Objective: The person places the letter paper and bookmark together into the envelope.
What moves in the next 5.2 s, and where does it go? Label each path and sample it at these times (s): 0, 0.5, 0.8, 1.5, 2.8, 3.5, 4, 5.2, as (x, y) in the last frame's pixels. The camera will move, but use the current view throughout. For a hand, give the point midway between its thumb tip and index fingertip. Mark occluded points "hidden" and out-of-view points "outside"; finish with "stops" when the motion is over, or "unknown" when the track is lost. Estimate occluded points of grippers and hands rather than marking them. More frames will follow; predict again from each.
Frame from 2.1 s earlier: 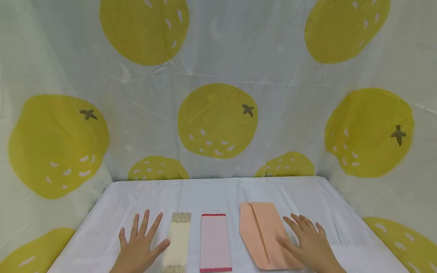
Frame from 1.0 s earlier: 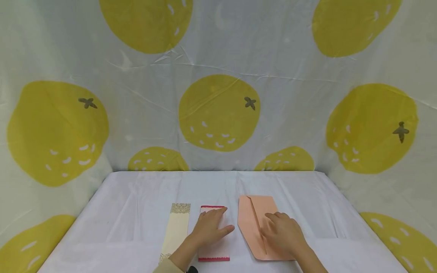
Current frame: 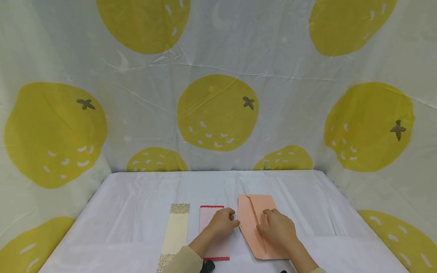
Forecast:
left hand: (242, 219) (244, 221) (246, 222) (245, 219) (243, 220) (244, 217) (245, 215) (211, 215)

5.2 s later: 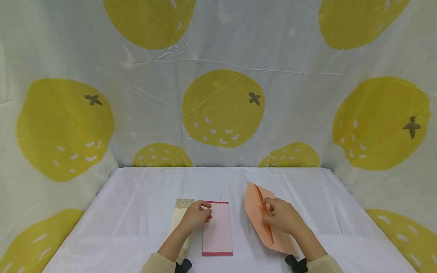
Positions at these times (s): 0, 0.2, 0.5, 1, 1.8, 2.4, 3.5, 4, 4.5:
pink letter paper with red edges: (217, 227) (217, 227) (217, 227) (217, 228) (218, 228) (214, 226) (223, 218) (241, 216) (247, 215)
left hand: (216, 211) (209, 213) (207, 218) (209, 222) (208, 225) (204, 220) (215, 215) (231, 212) (238, 211)

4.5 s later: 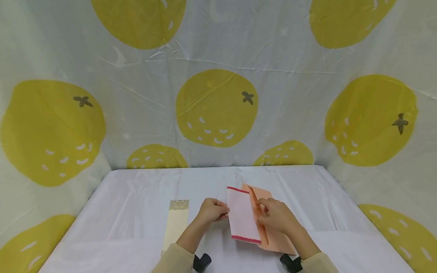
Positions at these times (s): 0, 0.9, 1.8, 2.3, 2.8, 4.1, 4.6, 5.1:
pink letter paper with red edges: (243, 215) (252, 215) (256, 217) (260, 219) hidden hidden hidden hidden
left hand: (234, 210) (247, 211) (256, 214) (261, 216) (263, 216) (226, 219) (205, 223) (173, 225)

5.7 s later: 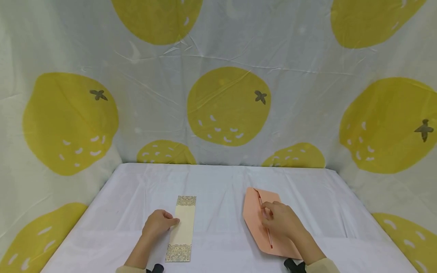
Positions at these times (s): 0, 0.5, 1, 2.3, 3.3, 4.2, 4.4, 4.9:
cream bookmark with patterned ends: (182, 225) (183, 226) (184, 224) (208, 224) (234, 223) (250, 219) stops
left hand: (178, 223) (179, 226) (176, 221) (203, 220) (230, 217) (244, 214) stops

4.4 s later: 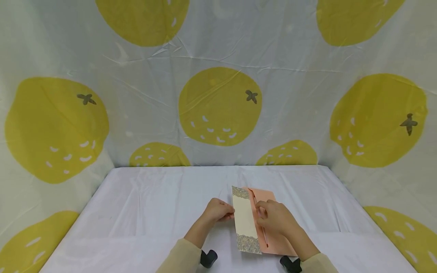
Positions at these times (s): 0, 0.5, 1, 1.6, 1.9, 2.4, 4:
cream bookmark with patterned ends: (244, 218) (246, 217) (250, 219) (253, 220) (255, 221) (258, 222) hidden
left hand: (239, 213) (239, 214) (242, 216) (248, 217) (251, 217) (255, 217) (260, 219)

